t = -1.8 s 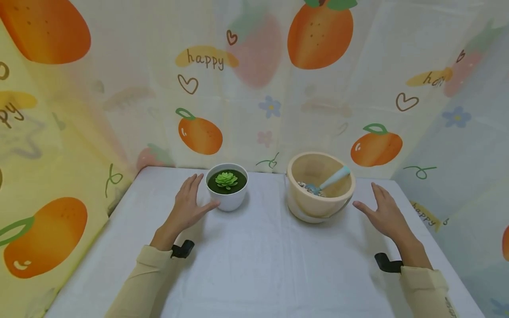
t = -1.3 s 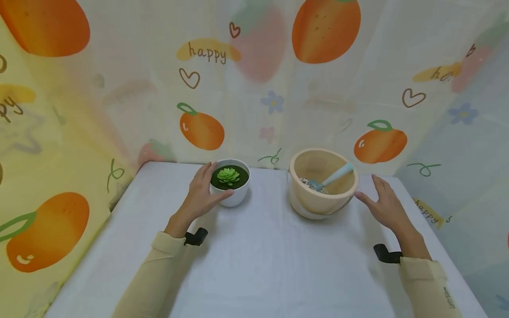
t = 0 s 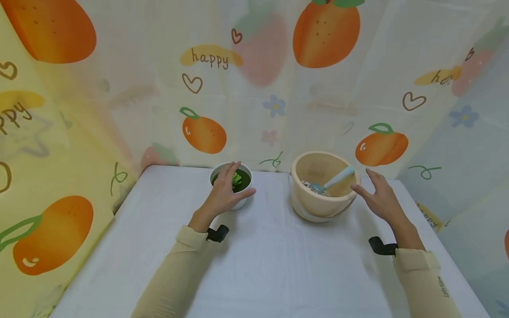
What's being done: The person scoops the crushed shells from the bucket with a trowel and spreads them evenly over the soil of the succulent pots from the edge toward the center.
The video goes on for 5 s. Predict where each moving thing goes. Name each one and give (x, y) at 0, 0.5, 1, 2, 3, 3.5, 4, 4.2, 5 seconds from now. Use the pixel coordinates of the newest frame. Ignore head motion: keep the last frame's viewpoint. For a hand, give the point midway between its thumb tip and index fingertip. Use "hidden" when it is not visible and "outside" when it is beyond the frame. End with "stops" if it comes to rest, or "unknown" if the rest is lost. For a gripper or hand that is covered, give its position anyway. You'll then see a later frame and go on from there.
light blue trowel: (332, 182) (332, 182) (332, 182) (332, 182) (332, 181) (331, 181) (329, 178) (326, 175) (322, 174)
left hand: (243, 176) (254, 172) (262, 172) (283, 177) (295, 174) stops

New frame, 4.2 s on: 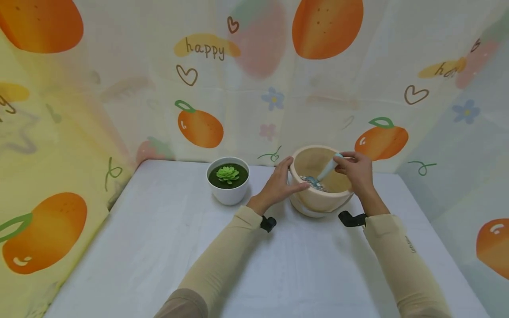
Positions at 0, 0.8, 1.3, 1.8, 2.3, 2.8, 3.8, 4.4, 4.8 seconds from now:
right hand: (329, 157) (318, 159) (323, 156) (321, 160) (322, 154) (316, 154) stops

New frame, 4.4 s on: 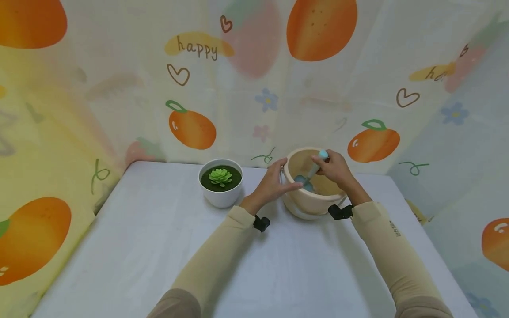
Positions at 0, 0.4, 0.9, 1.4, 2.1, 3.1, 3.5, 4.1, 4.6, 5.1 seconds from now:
light blue trowel: (313, 170) (312, 171) (314, 172) (312, 173) (315, 175) (317, 173) (318, 171) (320, 170) (322, 169) (324, 168)
right hand: (310, 159) (310, 158) (310, 159) (308, 162) (310, 164) (315, 159) (321, 155) (321, 158) (326, 155) (333, 151)

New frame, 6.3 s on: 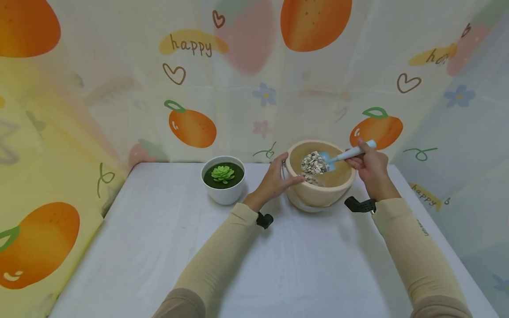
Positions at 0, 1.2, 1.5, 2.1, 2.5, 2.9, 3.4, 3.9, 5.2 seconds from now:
light blue trowel: (338, 157) (338, 157) (338, 157) (335, 156) (333, 155) (328, 150) (317, 151) (303, 150) (274, 146)
right hand: (353, 141) (354, 139) (354, 139) (352, 139) (350, 138) (345, 132) (335, 135) (320, 133) (290, 131)

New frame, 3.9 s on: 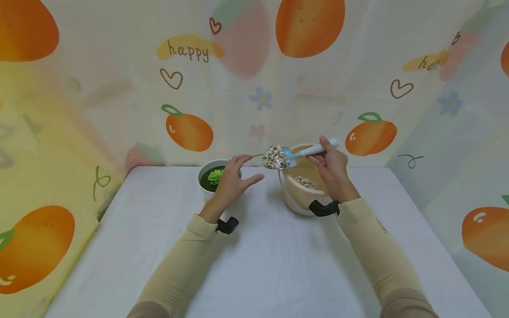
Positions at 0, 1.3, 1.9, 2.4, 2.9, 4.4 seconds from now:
light blue trowel: (298, 154) (270, 150) (258, 149) (250, 154) (245, 158) (238, 162)
left hand: (254, 166) (226, 160) (213, 161) (208, 169) (206, 173) (207, 177)
right hand: (316, 137) (286, 135) (273, 132) (265, 136) (259, 141) (246, 146)

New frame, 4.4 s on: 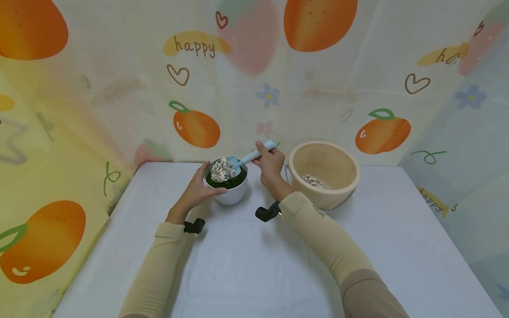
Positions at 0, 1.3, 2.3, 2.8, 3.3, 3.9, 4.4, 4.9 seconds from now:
right hand: (253, 143) (247, 144) (249, 145) (245, 145) (243, 145) (241, 148) stops

